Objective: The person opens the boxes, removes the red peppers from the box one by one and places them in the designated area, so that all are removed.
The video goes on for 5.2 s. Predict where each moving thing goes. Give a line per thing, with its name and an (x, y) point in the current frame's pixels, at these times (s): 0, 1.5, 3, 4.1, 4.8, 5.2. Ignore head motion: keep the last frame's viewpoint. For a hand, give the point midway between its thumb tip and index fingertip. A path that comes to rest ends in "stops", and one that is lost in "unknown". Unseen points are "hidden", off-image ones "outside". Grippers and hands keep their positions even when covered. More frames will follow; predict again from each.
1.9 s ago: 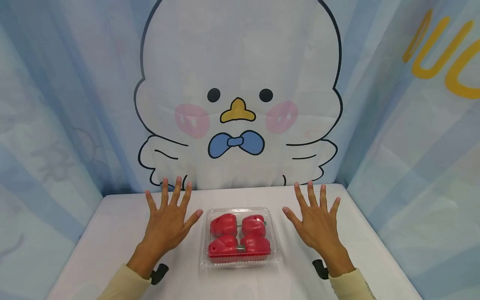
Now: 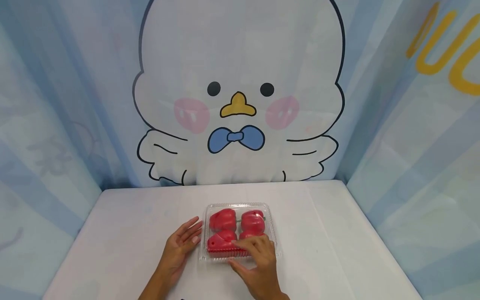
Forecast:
right hand: (231, 249) (215, 259) (216, 249) (219, 237) (222, 229) (224, 223)

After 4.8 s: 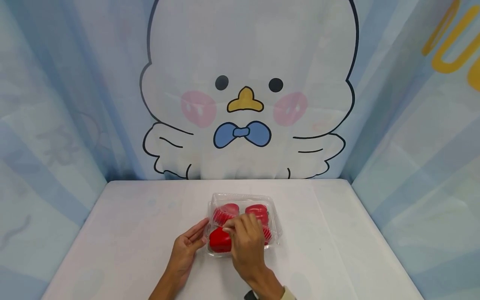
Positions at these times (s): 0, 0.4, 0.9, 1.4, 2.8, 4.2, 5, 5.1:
clear plastic clamshell box: (242, 223) (242, 222) (242, 220) (242, 215) (242, 209) (241, 205) (244, 210) (244, 210)
right hand: (226, 224) (228, 218) (226, 205) (233, 188) (270, 164) (263, 160) (264, 167) (265, 169)

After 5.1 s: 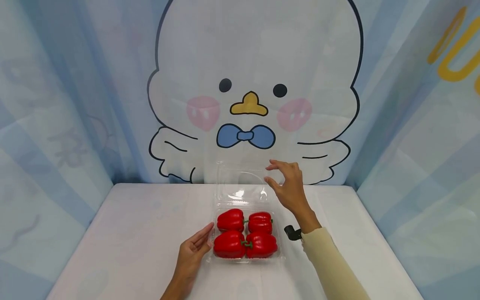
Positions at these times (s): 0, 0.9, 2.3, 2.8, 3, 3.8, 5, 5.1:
red bell pepper: (262, 245) (262, 245) (261, 243) (261, 244) (261, 244) (264, 242) (286, 219) (288, 217)
right hand: (267, 173) (266, 206) (255, 241) (255, 240) (256, 240) (259, 237) (282, 214) (286, 212)

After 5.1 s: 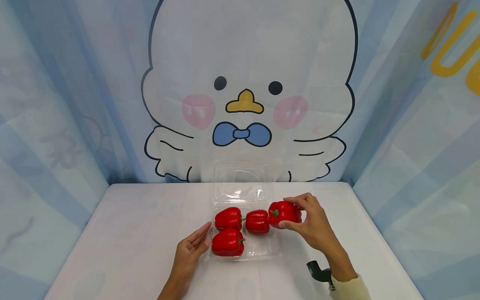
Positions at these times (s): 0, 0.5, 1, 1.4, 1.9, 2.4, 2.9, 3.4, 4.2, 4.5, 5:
red bell pepper: (285, 214) (294, 209) (297, 210) (296, 214) stops
right hand: (283, 210) (293, 205) (296, 205) (295, 207) (293, 209) (293, 206) (280, 209) (261, 218) (258, 220) stops

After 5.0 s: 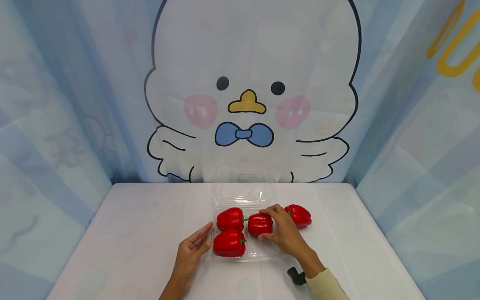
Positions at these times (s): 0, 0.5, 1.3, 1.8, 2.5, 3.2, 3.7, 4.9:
red bell pepper: (260, 225) (261, 222) (284, 209) (302, 207) (324, 210) (327, 214) stops
right hand: (260, 223) (262, 220) (286, 207) (304, 204) (325, 206) (329, 211) (328, 212) (288, 206)

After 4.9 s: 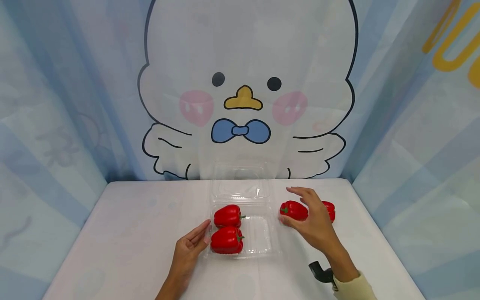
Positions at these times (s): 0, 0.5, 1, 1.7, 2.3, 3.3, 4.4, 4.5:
red bell pepper: (227, 240) (227, 240) (227, 240) (228, 239) (233, 234) (249, 227) (290, 223) (294, 224)
right hand: (285, 203) (246, 224) (230, 234) (231, 233) (238, 227) (256, 221) (298, 217) (302, 218)

